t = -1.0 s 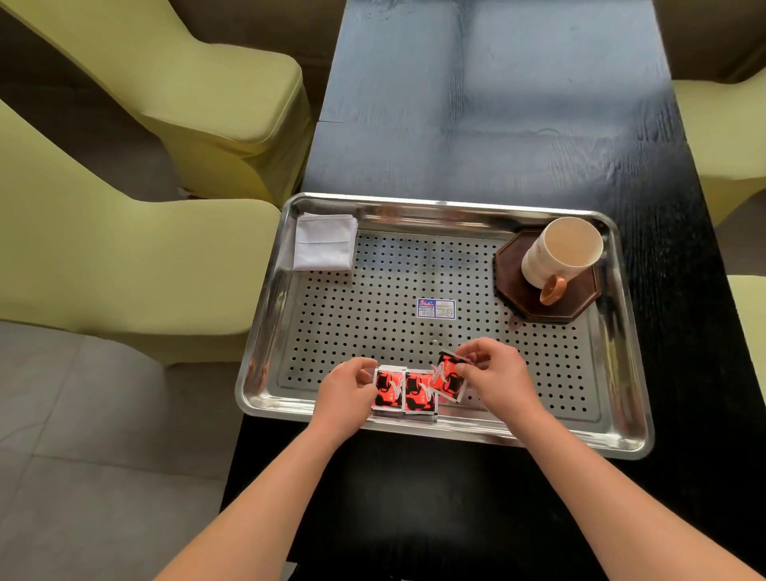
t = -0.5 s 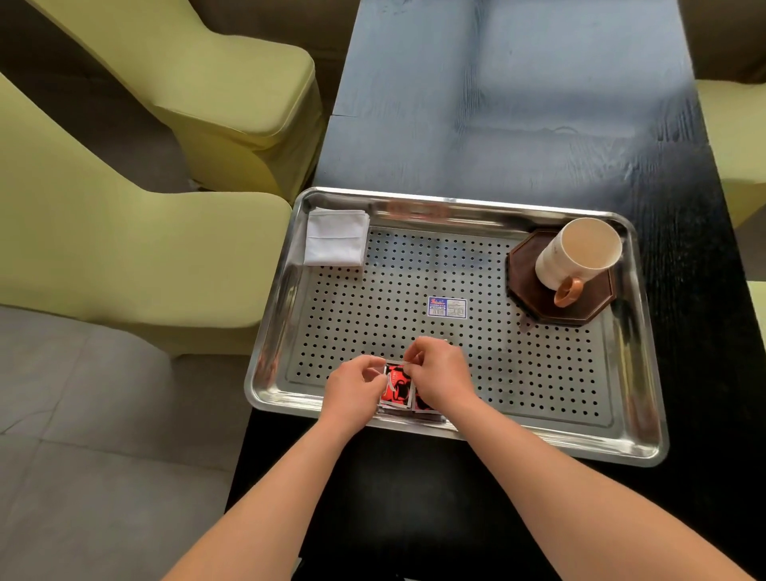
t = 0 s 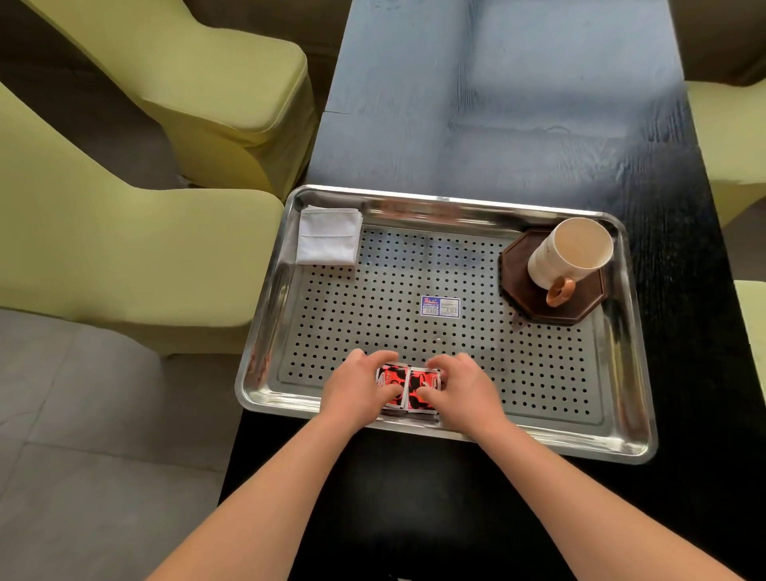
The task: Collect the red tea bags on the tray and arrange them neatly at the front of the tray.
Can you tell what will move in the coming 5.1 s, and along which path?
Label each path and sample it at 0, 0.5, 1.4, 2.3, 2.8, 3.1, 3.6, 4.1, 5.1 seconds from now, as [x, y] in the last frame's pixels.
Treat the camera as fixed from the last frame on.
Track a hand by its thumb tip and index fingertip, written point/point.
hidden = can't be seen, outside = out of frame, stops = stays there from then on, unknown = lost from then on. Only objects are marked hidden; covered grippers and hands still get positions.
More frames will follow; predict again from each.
left hand: [402, 382]/[397, 350] [392, 380]/[388, 350] [393, 375]/[391, 354] [399, 377]/[396, 354] [395, 376]/[386, 347] [389, 375]/[384, 347] [385, 378]/[379, 348] [385, 377]/[380, 348] [392, 368]/[388, 349]

